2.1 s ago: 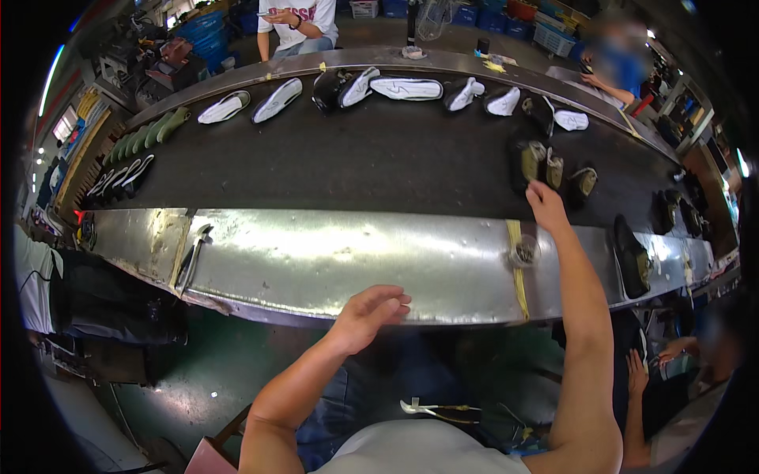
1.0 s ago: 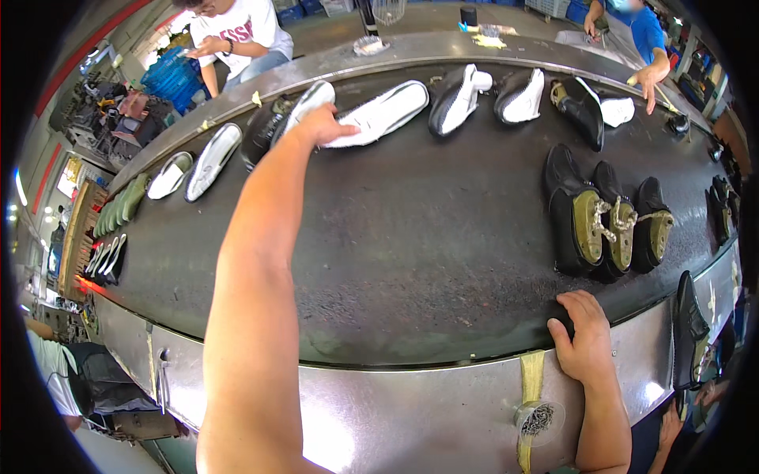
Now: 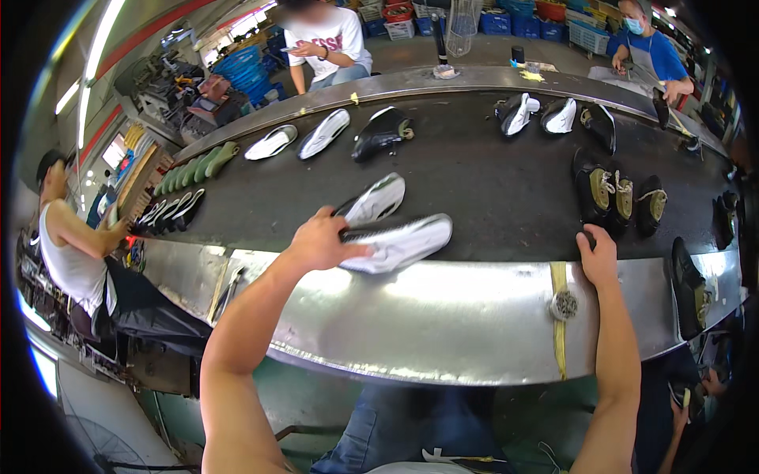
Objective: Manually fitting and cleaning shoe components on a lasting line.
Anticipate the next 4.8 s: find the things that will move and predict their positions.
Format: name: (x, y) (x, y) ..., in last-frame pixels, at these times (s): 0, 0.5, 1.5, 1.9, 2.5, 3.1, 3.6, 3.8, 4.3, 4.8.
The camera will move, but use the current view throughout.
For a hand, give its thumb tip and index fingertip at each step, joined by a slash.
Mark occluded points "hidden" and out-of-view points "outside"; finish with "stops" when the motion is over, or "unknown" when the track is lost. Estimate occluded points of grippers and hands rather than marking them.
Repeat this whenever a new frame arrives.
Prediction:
black lasted shoe with white insole: (397, 243) (345, 319) (399, 467) (402, 471) (408, 464) (405, 467) (405, 460) (411, 460) (433, 460) (453, 457)
black lasted shoe with white insole: (372, 201) (300, 283) stops
metal lasting pliers: (457, 457) (447, 473) (443, 460) (442, 456) (443, 441) (437, 448) (440, 436) (443, 431) (452, 454) outside
left hand: (370, 250)/(341, 230) (358, 323)/(340, 279) (402, 455)/(399, 422) (401, 449)/(404, 426) (405, 435)/(407, 418) (400, 441)/(406, 426) (401, 435)/(404, 417) (405, 441)/(405, 416) outside/(417, 440) outside/(427, 447)
right hand: (580, 238)/(585, 229) outside/(465, 469) outside outside (437, 469)/(439, 463) (433, 473)/(439, 470) (426, 471)/(431, 469) (433, 459)/(443, 457) (453, 464)/(456, 456) outside

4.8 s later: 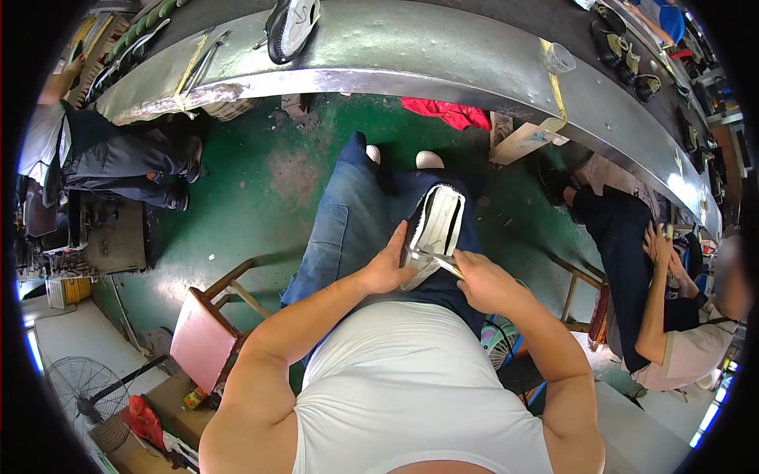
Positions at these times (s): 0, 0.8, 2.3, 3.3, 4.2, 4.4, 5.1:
black lasted shoe with white insole: (434, 232) (431, 227) (423, 231) (433, 233) (415, 231) (416, 230) (419, 237)
metal lasting pliers: (441, 262) (456, 245) (451, 254) (455, 244) (430, 250) (435, 246) (441, 205)
left hand: (412, 267)/(403, 223) (419, 247)/(425, 220) (409, 233)/(407, 218) (424, 238)/(421, 235) (410, 211)/(412, 200) (413, 210)/(410, 197) (429, 217)/(419, 207)
right hand: (456, 278)/(455, 255) (469, 267)/(474, 262) (464, 283)/(464, 260) (462, 269)/(465, 273) (426, 272)/(429, 274) (433, 265)/(427, 267) (451, 215)/(461, 227)

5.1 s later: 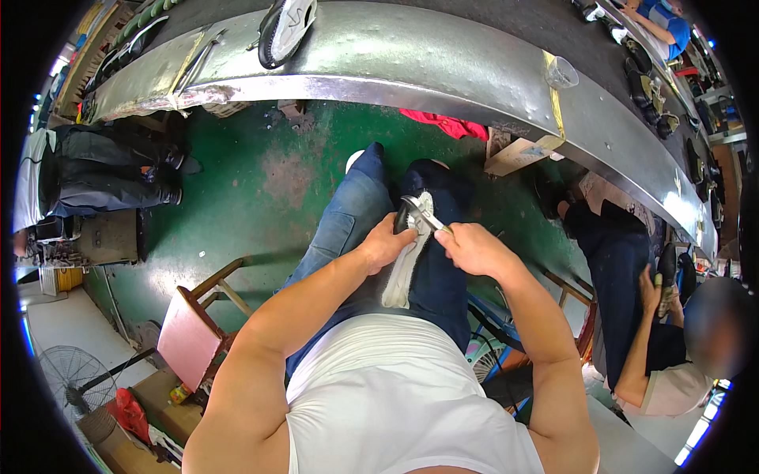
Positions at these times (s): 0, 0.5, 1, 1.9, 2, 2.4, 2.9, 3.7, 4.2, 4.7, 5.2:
black lasted shoe with white insole: (406, 249) (402, 247) (408, 248) (404, 244) (396, 241) (433, 10) outside outside stops
black lasted shoe with white insole: (286, 30) (286, 30) (286, 30) (286, 30) (286, 30) (286, 30) (286, 30) (341, 228) (354, 249) stops
metal lasting pliers: (429, 219) (436, 272) (427, 291) (422, 268) (449, 263) (457, 255) (472, 224) (455, 265) (335, 259) (333, 235) (335, 216)
left hand: (416, 230)/(408, 218) (416, 236)/(410, 222) (410, 254)/(398, 222) (400, 274)/(384, 233) (385, 262)/(379, 230) outside outside (333, 184)/(338, 146) (337, 230)/(334, 188) (334, 210)/(335, 185) (336, 205)/(338, 184)
right hand: (438, 231)/(449, 242) (445, 292)/(450, 289) (433, 311)/(440, 308) (434, 285)/(442, 292) (445, 282)/(446, 291) (452, 273)/(446, 287) (464, 253)/(452, 267) (444, 288)/(447, 291) (387, 285)/(379, 281) (377, 260)/(375, 266) (373, 244)/(383, 248)

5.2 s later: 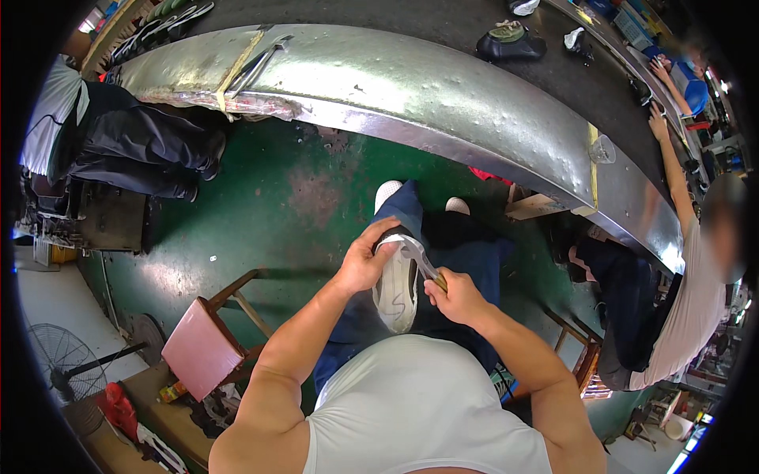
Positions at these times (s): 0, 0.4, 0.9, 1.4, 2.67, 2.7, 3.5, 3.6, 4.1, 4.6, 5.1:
black lasted shoe with white insole: (397, 282) (399, 281) (411, 283) (413, 288) (435, 284) (434, 286) (437, 287) (440, 288) (440, 287) (441, 279) (454, 251)
metal lasting pliers: (427, 268) (438, 281) (458, 272) (451, 268) (467, 342) stops
left hand: (395, 244)/(397, 223) (401, 245)/(404, 225) (417, 246)/(417, 225) (418, 249)/(420, 227) (439, 268)/(447, 266) (435, 262)/(449, 268) (428, 260)/(443, 264) (428, 260)/(444, 264) (428, 260)/(442, 261) (432, 253)/(449, 260) (455, 297)/(444, 235)
right hand: (426, 284)/(432, 287) (435, 294)/(431, 291) (455, 290)/(451, 291) (444, 287)/(450, 298) (455, 283)/(441, 288) (454, 284)/(439, 289) (466, 297)/(462, 301) (466, 292)/(463, 281) (452, 293)/(449, 269) (445, 309)/(452, 263) (485, 302)/(493, 243)

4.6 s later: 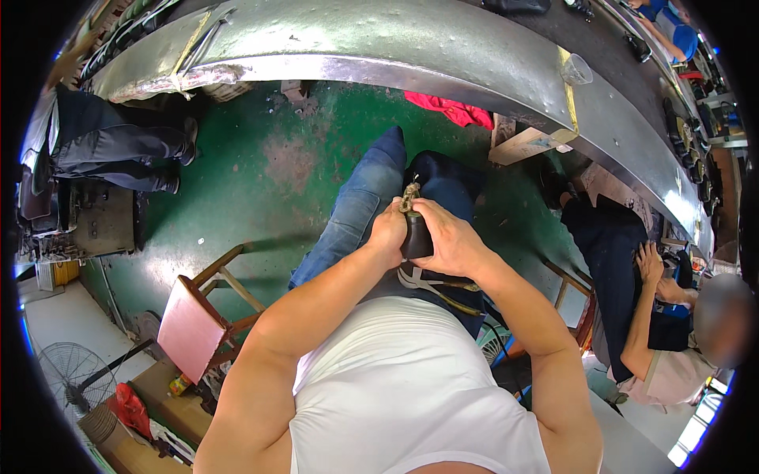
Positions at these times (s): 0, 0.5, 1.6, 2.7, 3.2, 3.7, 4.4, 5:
black lasted shoe with white insole: (415, 228) (424, 201) (411, 234) (428, 237) (416, 233) (427, 233) stops
metal lasting pliers: (436, 288) (436, 288) (431, 254) (438, 261) (418, 263) (444, 239) (462, 234) (461, 235)
left hand: (397, 197)/(418, 204) (421, 241)/(399, 172) (391, 238)/(408, 225) (407, 278)/(401, 228) (380, 221)/(397, 227) (405, 232)/(404, 213) (407, 242)/(407, 211) (412, 244)/(426, 215)
right hand: (415, 257)/(415, 204) (445, 238)/(449, 171) (442, 283)/(438, 277) (458, 287)/(463, 272) (427, 287)/(433, 275) (450, 263)/(455, 246) (464, 258)/(467, 250) (464, 257)/(467, 251)

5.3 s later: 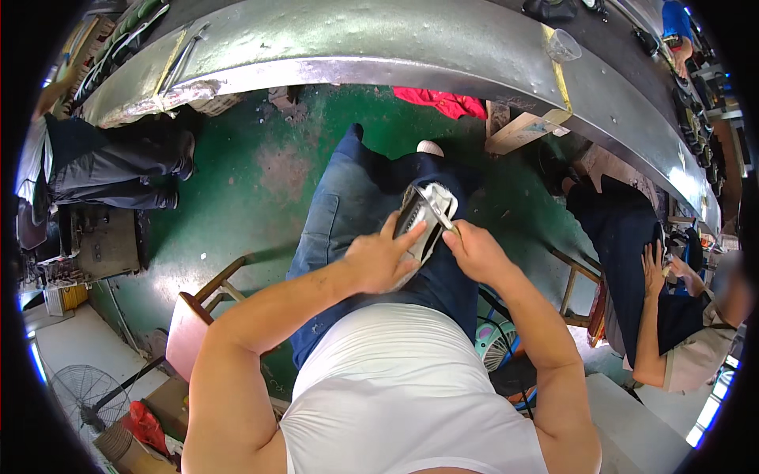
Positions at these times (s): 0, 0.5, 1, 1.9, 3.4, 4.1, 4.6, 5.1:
metal lasting pliers: (438, 213) (435, 246) (461, 249) (449, 252) (453, 222) (432, 279) (439, 283) (449, 230)
left hand: (407, 259)/(417, 226) (395, 263)/(386, 233) (386, 267)/(382, 217) (403, 227)/(397, 224) (428, 225)/(405, 200) (431, 227)/(402, 204) (434, 230)/(408, 197) (418, 265)/(402, 216)
right hand: (445, 237)/(454, 238) (435, 266)/(442, 270) (461, 270)/(458, 271) (454, 282)/(458, 276) (458, 239)/(469, 246) (448, 295)/(457, 284) (449, 300)/(458, 291) (458, 242)/(463, 244)

